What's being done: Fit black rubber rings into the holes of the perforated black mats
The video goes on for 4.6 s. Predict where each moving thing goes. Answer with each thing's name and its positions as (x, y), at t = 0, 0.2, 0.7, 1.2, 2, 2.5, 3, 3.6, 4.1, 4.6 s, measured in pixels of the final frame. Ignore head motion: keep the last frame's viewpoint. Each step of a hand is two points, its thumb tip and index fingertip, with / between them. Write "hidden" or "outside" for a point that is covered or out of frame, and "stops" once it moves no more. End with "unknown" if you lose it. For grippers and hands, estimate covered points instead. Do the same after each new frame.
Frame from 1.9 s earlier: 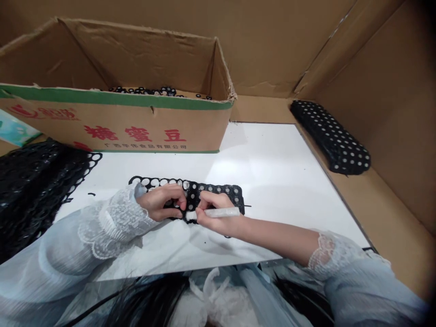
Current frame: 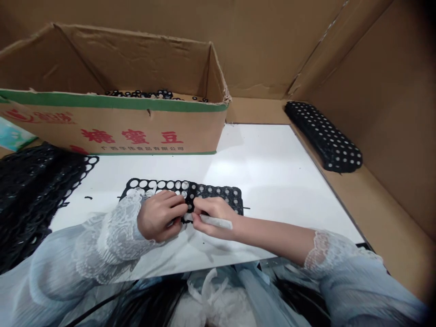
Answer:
white craft knife: (213, 222) (212, 221) (213, 220) (210, 215) (211, 179) (211, 179) (211, 177) (211, 175) (219, 170) (210, 193)
left hand: (177, 217)/(179, 218) (172, 219)/(179, 220) (168, 206)/(163, 206) (86, 44)/(65, 27) unknown
right hand: (196, 217)/(203, 219) (197, 217)/(202, 218) (197, 216)/(203, 218) (195, 216)/(199, 217) (141, 239)/(135, 202) unknown

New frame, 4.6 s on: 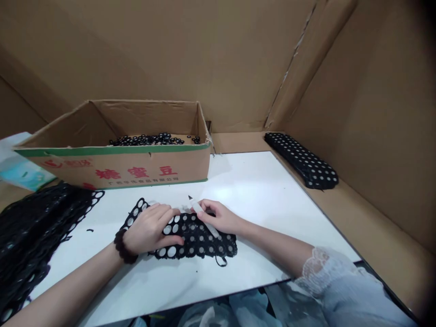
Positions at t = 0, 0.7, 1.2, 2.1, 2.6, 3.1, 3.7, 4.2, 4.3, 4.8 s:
white craft knife: (204, 217) (203, 228) (211, 229) (211, 237) (208, 236) stops
left hand: (181, 237)/(180, 213) (179, 215)/(182, 210) (180, 210)/(175, 222) (180, 209)/(177, 219) (181, 209)/(175, 221) (183, 218)/(180, 225) (180, 210)/(179, 218) (184, 222)/(183, 228) (183, 219)/(181, 225) (179, 210)/(179, 216)
right hand: (198, 213)/(206, 216) (199, 225)/(207, 226) (203, 224)/(211, 223) (198, 223)/(210, 227) (195, 220)/(207, 228) (191, 220)/(203, 229) (194, 220)/(206, 228) (189, 217)/(200, 228) (190, 216)/(201, 227) (192, 218)/(205, 228)

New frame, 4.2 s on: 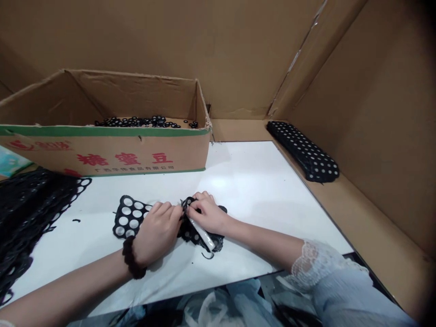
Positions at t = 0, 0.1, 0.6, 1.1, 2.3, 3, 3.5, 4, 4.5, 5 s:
perforated black rubber mat: (178, 223) (178, 222) (171, 219) (177, 221) (174, 219) (170, 218) (172, 219) (171, 218) (169, 219) (168, 220)
white craft knife: (200, 230) (201, 229) (201, 228) (200, 231) (201, 225) (201, 226) (201, 226) (201, 224) (203, 222) (203, 217)
left hand: (180, 214)/(178, 220) (178, 211)/(176, 217) (174, 201)/(175, 207) (178, 212)/(176, 219) (174, 206)/(173, 212) (173, 200)/(173, 207) (173, 203)/(173, 210) (173, 205)/(172, 211) (172, 201)/(170, 208) (180, 207)/(179, 202)
right hand: (185, 209)/(196, 220) (186, 207)/(197, 219) (188, 210)/(202, 220) (185, 209)/(194, 221) (186, 207)/(196, 220) (186, 207)/(201, 220) (185, 206)/(198, 221) (185, 205)/(199, 219) (189, 203)/(202, 216) (192, 196)/(194, 212)

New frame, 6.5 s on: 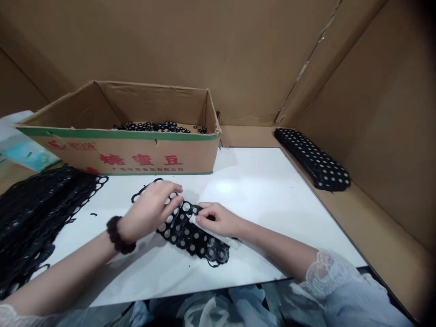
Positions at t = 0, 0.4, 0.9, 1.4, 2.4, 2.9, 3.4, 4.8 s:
perforated black rubber mat: (179, 223) (179, 224) (180, 221) (180, 218) (178, 220) (184, 217) (182, 218) (180, 214)
white craft knife: (213, 232) (213, 231) (206, 223) (210, 223) (210, 226) (209, 224) (220, 225) (210, 227)
left hand: (177, 195)/(180, 189) (180, 218)/(176, 216) (184, 213)/(177, 222) (182, 203)/(174, 214) (184, 206)/(173, 215) (190, 216)/(182, 223) (189, 207)/(180, 218) (184, 207)/(180, 210)
right hand: (197, 220)/(210, 229) (199, 221)/(214, 229) (196, 215)/(207, 227) (197, 210)/(211, 222) (196, 214)/(211, 226) (194, 209)/(206, 222) (203, 214)/(221, 221) (197, 216)/(208, 224)

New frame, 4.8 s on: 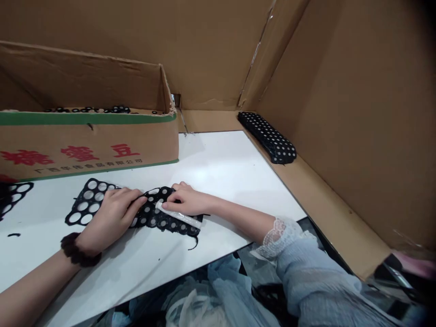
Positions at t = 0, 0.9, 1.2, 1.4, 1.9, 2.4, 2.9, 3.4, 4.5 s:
perforated black rubber mat: (142, 209) (144, 209) (144, 211) (143, 211) (146, 217) (145, 217) (143, 218) (140, 217) (133, 213)
white craft knife: (178, 215) (176, 179) (173, 191) (172, 186) (169, 198) (164, 198) (163, 199) stops
left hand: (146, 201)/(143, 205) (147, 201)/(148, 207) (150, 200)/(151, 206) (150, 200)/(157, 200) (148, 207)/(154, 207) (142, 207)/(153, 204) (152, 206)/(146, 213) (140, 208)/(145, 205) unknown
right hand: (161, 207)/(176, 212) (177, 176)/(178, 184) (169, 185)/(171, 194) (170, 182)/(175, 194) (166, 192)/(170, 202) (162, 193)/(172, 203) (162, 194)/(171, 202) stops

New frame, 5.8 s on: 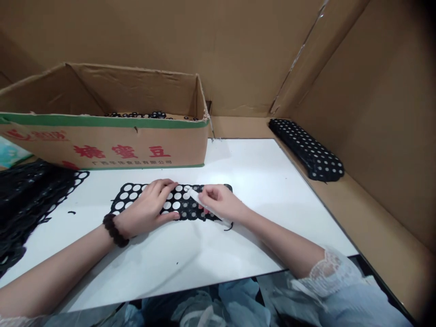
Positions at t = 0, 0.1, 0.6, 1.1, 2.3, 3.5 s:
white craft knife: (208, 206) (203, 206) (206, 215) (202, 212) (204, 222) (202, 224)
left hand: (178, 213)/(179, 187) (177, 216)/(173, 183) (173, 212)/(161, 194) (167, 200)/(167, 193) (172, 202)/(170, 207) unknown
right hand: (199, 194)/(205, 204) (200, 200)/(209, 206) (203, 210)/(212, 214) (199, 207)/(208, 212) (194, 208)/(203, 216) (190, 208)/(202, 218)

